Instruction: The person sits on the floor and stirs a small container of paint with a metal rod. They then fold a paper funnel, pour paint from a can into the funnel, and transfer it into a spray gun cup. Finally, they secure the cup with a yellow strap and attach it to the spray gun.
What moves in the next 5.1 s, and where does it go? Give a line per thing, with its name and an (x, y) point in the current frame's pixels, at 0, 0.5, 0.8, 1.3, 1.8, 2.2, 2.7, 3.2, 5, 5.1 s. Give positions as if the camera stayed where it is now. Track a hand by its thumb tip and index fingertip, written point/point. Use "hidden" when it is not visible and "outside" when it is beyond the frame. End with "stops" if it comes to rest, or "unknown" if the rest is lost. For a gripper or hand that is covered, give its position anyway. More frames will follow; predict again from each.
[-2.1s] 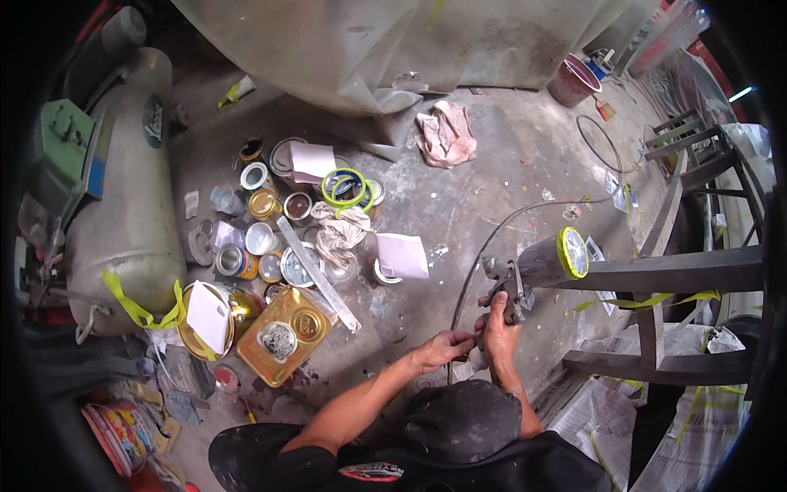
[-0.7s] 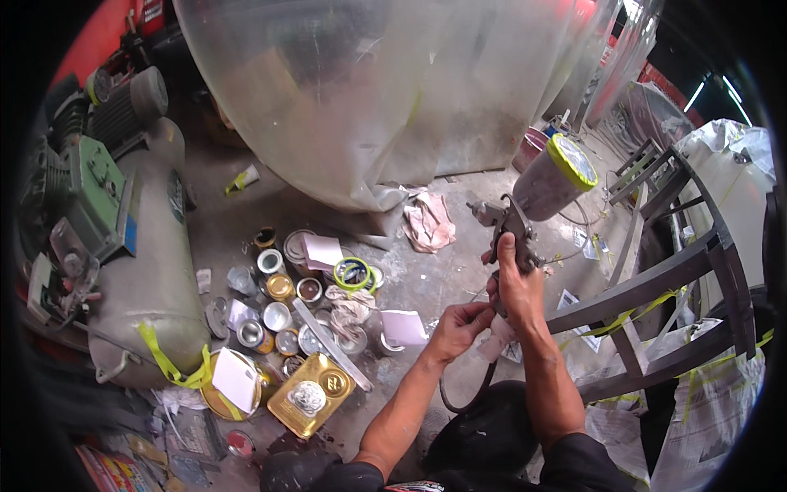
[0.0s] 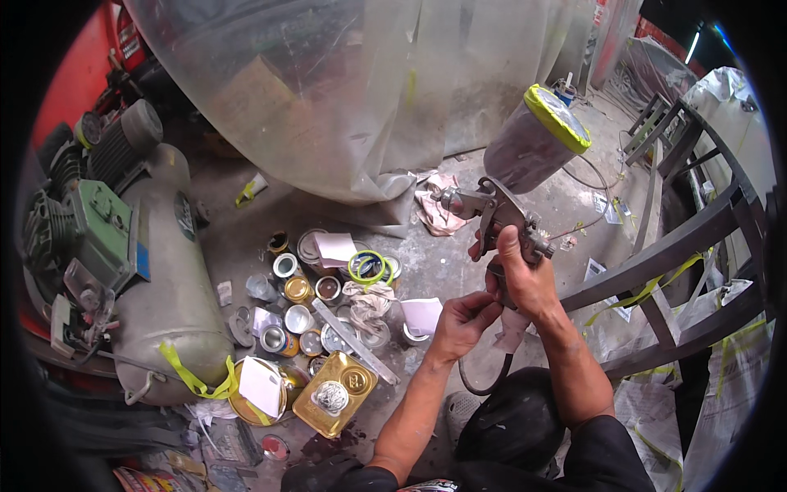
spray gun with yellow-rimmed paint cup: (512, 203) (508, 206) (506, 206) (518, 206) (513, 205) (518, 205) (540, 203) (523, 205) (531, 203) (534, 201)
right hand: (506, 226)/(479, 240) (478, 242)/(478, 254) (479, 241)/(481, 254) (492, 226)/(487, 244) (496, 224)/(483, 246) (496, 225)/(487, 244) (511, 221)/(500, 236) (502, 231)/(488, 245) (502, 230)/(502, 246) (507, 227)/(502, 244)

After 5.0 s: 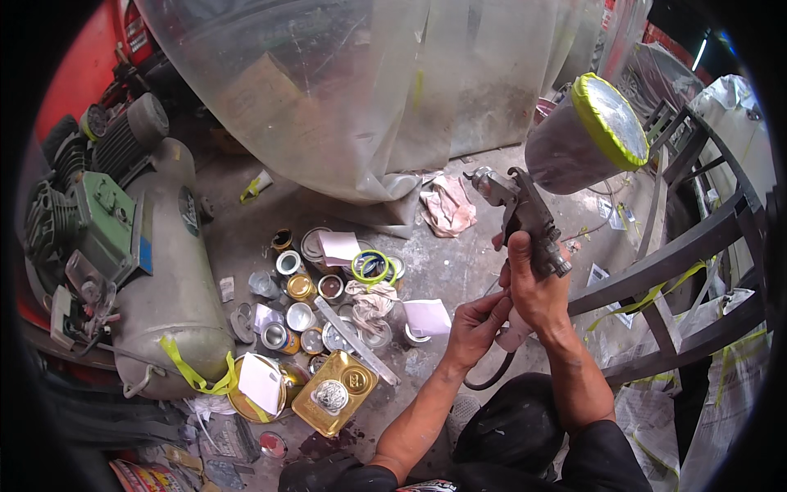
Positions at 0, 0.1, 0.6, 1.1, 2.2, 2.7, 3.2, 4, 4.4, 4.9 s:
dark air hose: (476, 386) (475, 386) (474, 388) (474, 389) (478, 394) (478, 394) (485, 388) (510, 378) (503, 383) (491, 395)
left hand: (505, 305)/(514, 291) (504, 304)/(513, 290) (504, 305)/(513, 290) (505, 305)/(512, 289) (510, 308)/(518, 295) (509, 307)/(519, 298) (403, 240)/(398, 220) (345, 185)/(358, 158) (348, 231)/(355, 227) (366, 246)/(397, 239)
right hand: (507, 233)/(506, 249) (512, 230)/(506, 247) (519, 227)/(505, 243) (522, 226)/(504, 244) (513, 226)/(500, 249) (510, 226)/(497, 252) (517, 228)/(505, 251) (526, 227)/(521, 263) (525, 225)/(515, 260) (516, 229)/(503, 260)

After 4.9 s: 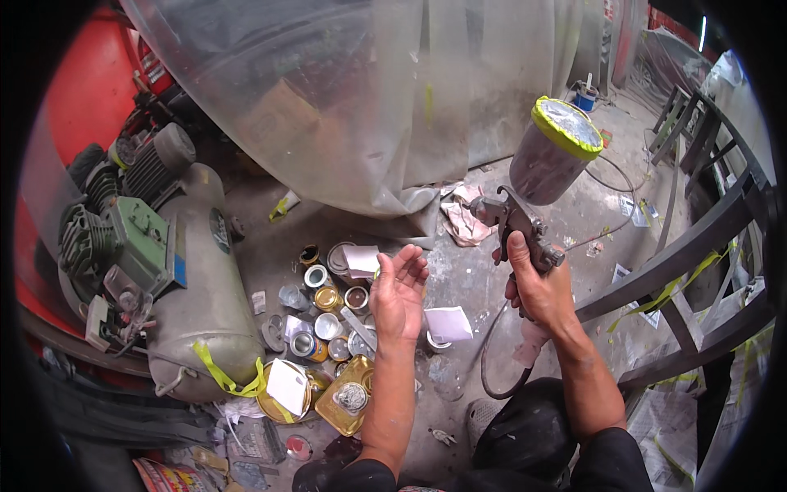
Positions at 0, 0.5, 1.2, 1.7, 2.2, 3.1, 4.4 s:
spray gun with yellow-rimmed paint cup: (521, 213) (535, 205) (546, 207) (534, 209) (536, 209) (508, 227) (547, 211)
left hand: (379, 257)/(407, 249) (406, 259)/(414, 261) (415, 259)/(429, 270) (418, 258)/(431, 268) (418, 258)/(432, 269) (437, 218)/(418, 207) (522, 320)/(533, 316)
right hand: (509, 233)/(504, 265) (519, 223)/(510, 254) (530, 226)/(512, 251) (521, 232)/(506, 250) (529, 231)/(510, 255) (493, 255)/(499, 289) (543, 229)/(515, 244)

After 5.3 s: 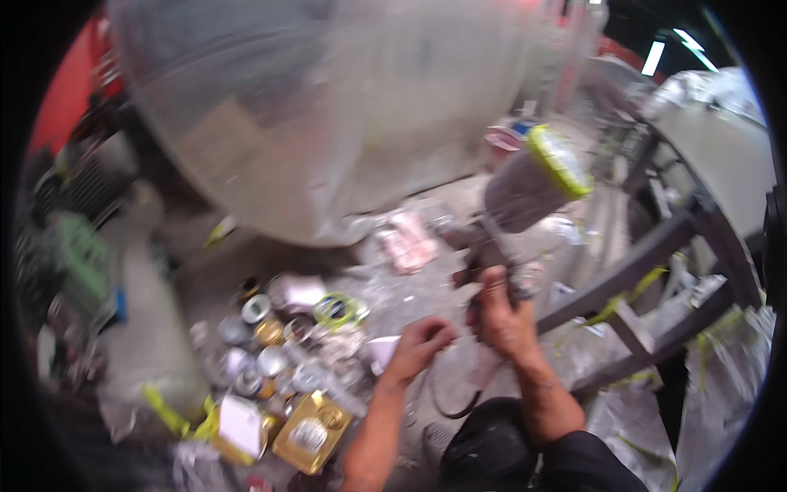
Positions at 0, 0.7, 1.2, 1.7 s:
spray gun with yellow-rimmed paint cup: (496, 239) (538, 204) (683, 125) hidden
dark air hose: (449, 413) (617, 147) hidden hidden
left hand: (448, 333)/(452, 332) (298, 421)/(290, 428) (244, 480)/(232, 475) (141, 460)/(145, 430)
right hand: (479, 266)/(457, 281) (491, 205)/(491, 206) unknown

